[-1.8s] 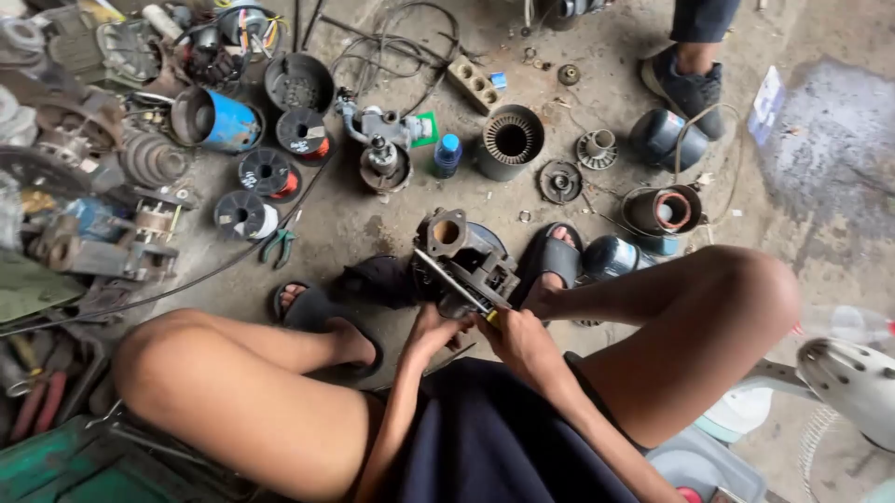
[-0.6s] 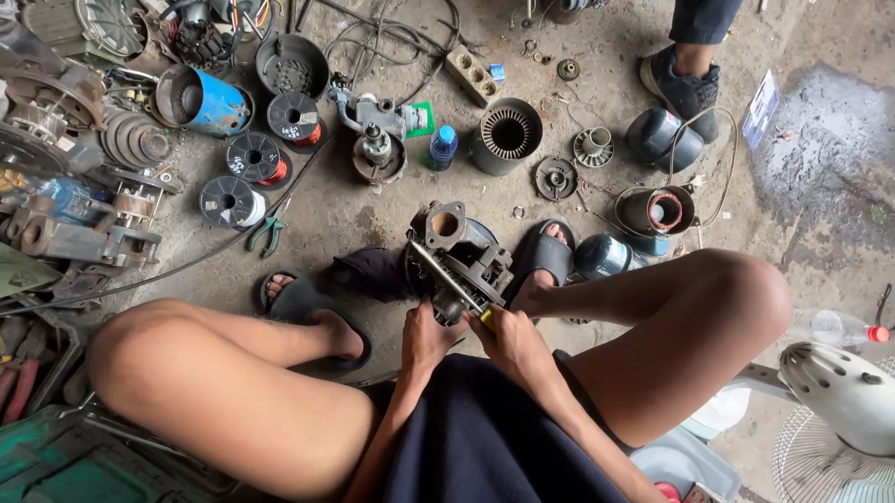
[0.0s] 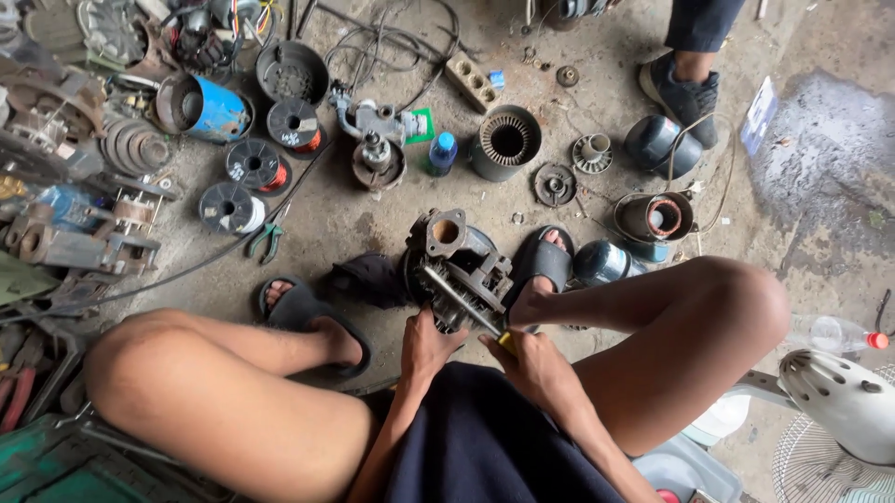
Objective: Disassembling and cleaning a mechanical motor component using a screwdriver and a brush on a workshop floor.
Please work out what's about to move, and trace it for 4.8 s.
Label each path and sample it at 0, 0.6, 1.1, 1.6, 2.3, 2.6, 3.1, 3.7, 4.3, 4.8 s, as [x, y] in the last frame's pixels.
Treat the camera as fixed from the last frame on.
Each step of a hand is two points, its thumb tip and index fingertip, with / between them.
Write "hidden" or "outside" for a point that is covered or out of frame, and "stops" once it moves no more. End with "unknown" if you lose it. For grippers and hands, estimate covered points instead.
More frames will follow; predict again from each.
yellow-handled metal file: [474, 310] [452, 291] [474, 302] [478, 305] [476, 300] [473, 300] [461, 283] [458, 286] [467, 305] [468, 306]
left hand: [465, 326]/[446, 322] [457, 319]/[443, 326] [477, 324]/[455, 315] [471, 324]/[434, 301] [473, 326]/[443, 311] [476, 334]/[433, 303] [468, 324]/[443, 313] [472, 323]/[446, 310] [476, 325]/[442, 303] [474, 326]/[434, 297]
right hand: [484, 343]/[508, 357] [463, 327]/[482, 334] [490, 338]/[511, 346] [493, 337]/[514, 351] [490, 334]/[512, 345] [488, 332]/[511, 343] [477, 317]/[498, 327] [469, 319]/[495, 330] [481, 333]/[513, 353] [488, 340]/[511, 341]

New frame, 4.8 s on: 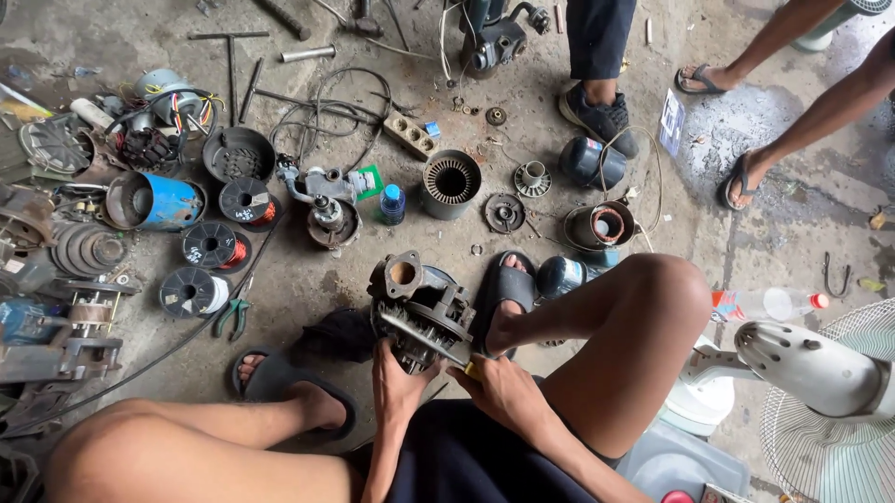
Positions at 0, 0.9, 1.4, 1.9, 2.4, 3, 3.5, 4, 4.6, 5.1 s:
yellow-handled metal file: [432, 345] [443, 343] [440, 343] [445, 356] [444, 350] [424, 344] [428, 353] [445, 363] [412, 330] [391, 316]
left hand: [445, 364]/[401, 344] [407, 346]/[430, 353] [432, 367]/[404, 349] [437, 373]/[400, 347] [440, 374]/[387, 348] [440, 367]/[414, 361] [433, 364]/[415, 366] [440, 363]/[415, 361] [434, 363]/[416, 363] [426, 359]/[417, 366]
right hand: [456, 374]/[479, 371] [458, 373]/[490, 387] [455, 371]/[483, 385] [459, 385]/[495, 405] [458, 378]/[491, 393] [443, 378]/[471, 382] [446, 385]/[470, 383] [468, 402]/[489, 397] [429, 367]/[451, 364] [410, 354]/[432, 354]

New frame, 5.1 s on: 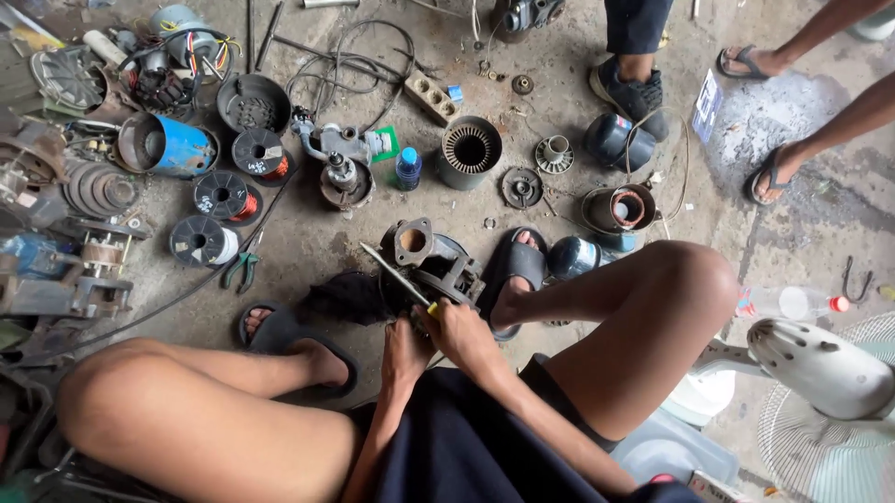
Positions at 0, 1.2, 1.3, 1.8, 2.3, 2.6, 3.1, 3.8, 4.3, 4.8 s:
yellow-handled metal file: [403, 281] [415, 289] [412, 284] [426, 312] [422, 292] [431, 323] [451, 319] [445, 313] [473, 328] [446, 317]
left hand: [433, 327]/[423, 333] [431, 330]/[425, 325] [424, 321]/[424, 328] [443, 337]/[418, 326] [436, 335]/[422, 327] [450, 337]/[421, 320] [445, 337]/[404, 310] [441, 320]/[427, 324] stops
right hand: [419, 320]/[440, 322] [428, 328]/[450, 331] [427, 316]/[449, 325] [448, 349]/[468, 347] [436, 327]/[455, 330] [455, 357]/[477, 358] [473, 355]/[490, 356] [466, 354]/[481, 349] [491, 361]/[508, 360] [457, 354]/[478, 354]

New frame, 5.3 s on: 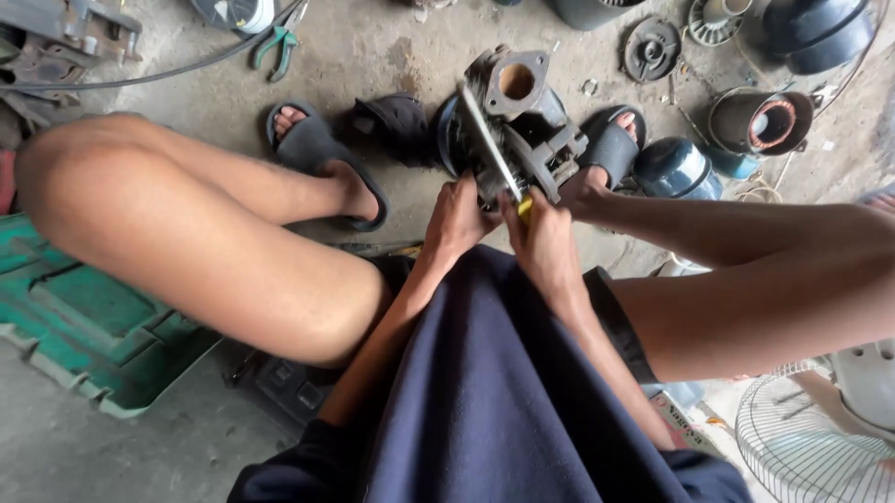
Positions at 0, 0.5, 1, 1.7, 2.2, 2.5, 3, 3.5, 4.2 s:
yellow-handled metal file: [496, 154] [516, 202] [513, 191] [501, 206] [497, 182] [500, 201] [498, 207] [486, 168] [502, 198]
metal pump motor assembly: [512, 131] [504, 132] [505, 140] [503, 146] stops
left hand: [504, 199]/[488, 194] [503, 207]/[480, 198] [500, 210]/[480, 200] [497, 215]/[477, 199] [499, 220]/[479, 205] [505, 223]/[474, 210] [509, 227]/[479, 220] [495, 221]/[480, 217] [499, 223]/[477, 207]
right hand: [499, 204]/[516, 202] [522, 246]/[541, 254] [517, 237]/[533, 236] [513, 253]/[535, 260] [504, 225]/[522, 234] [514, 246]/[536, 255] [508, 252]/[528, 252] [493, 217]/[513, 219] [514, 235]/[531, 242]

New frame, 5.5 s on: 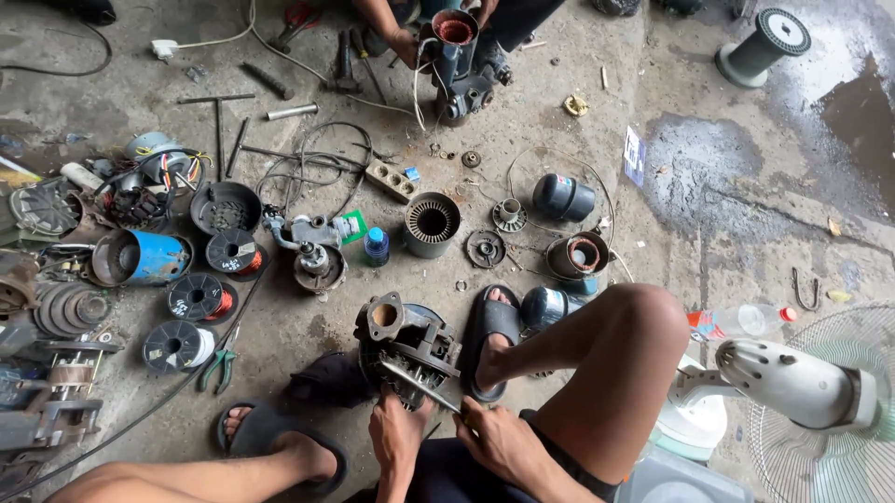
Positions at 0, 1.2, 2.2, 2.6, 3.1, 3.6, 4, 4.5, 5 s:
yellow-handled metal file: [428, 393] [423, 387] [385, 364] [380, 363] [417, 390] [414, 395] [415, 389] [409, 384] [425, 390]
left hand: [425, 396]/[410, 395] [424, 393]/[402, 397] [418, 407]/[405, 406] [410, 407]/[403, 402] [424, 405]/[410, 402] [430, 407]/[400, 398] [419, 406]/[406, 407] [419, 407]/[411, 412] [418, 406]/[386, 392]
right hand: [461, 424]/[467, 416] [459, 423]/[463, 415] [419, 399]/[421, 383] [406, 400]/[412, 384] [452, 422]/[450, 420] [453, 431]/[455, 428] [442, 426]/[448, 416] [441, 421]/[445, 407] [457, 419]/[461, 413]

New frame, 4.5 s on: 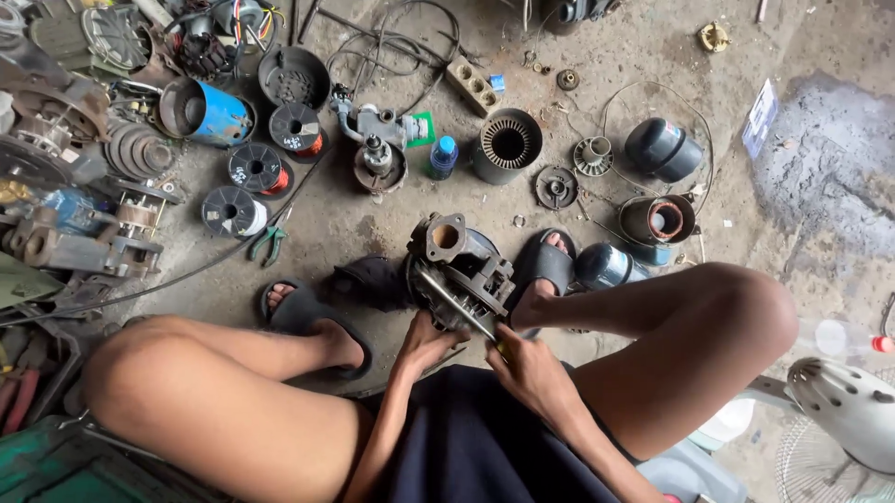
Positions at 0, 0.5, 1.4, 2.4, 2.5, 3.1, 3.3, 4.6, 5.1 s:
yellow-handled metal file: [461, 309] [476, 319] [459, 323] [447, 302] [434, 289] [449, 313] [464, 319] [440, 291] [422, 284]
left hand: [463, 332]/[453, 335] [461, 331]/[433, 309] [458, 329]/[444, 327] [458, 336]/[445, 343] [460, 333]/[448, 341] [460, 336]/[442, 339] [461, 334]/[448, 334] [458, 337]/[444, 338] [449, 330]/[441, 339]
right hand: [487, 353]/[492, 340] [503, 356]/[506, 350] [478, 366]/[486, 357] [464, 346]/[471, 331] [460, 333]/[466, 323] [474, 358]/[481, 347] [481, 358]/[490, 344] [460, 333]/[470, 328] [440, 326]/[449, 316]

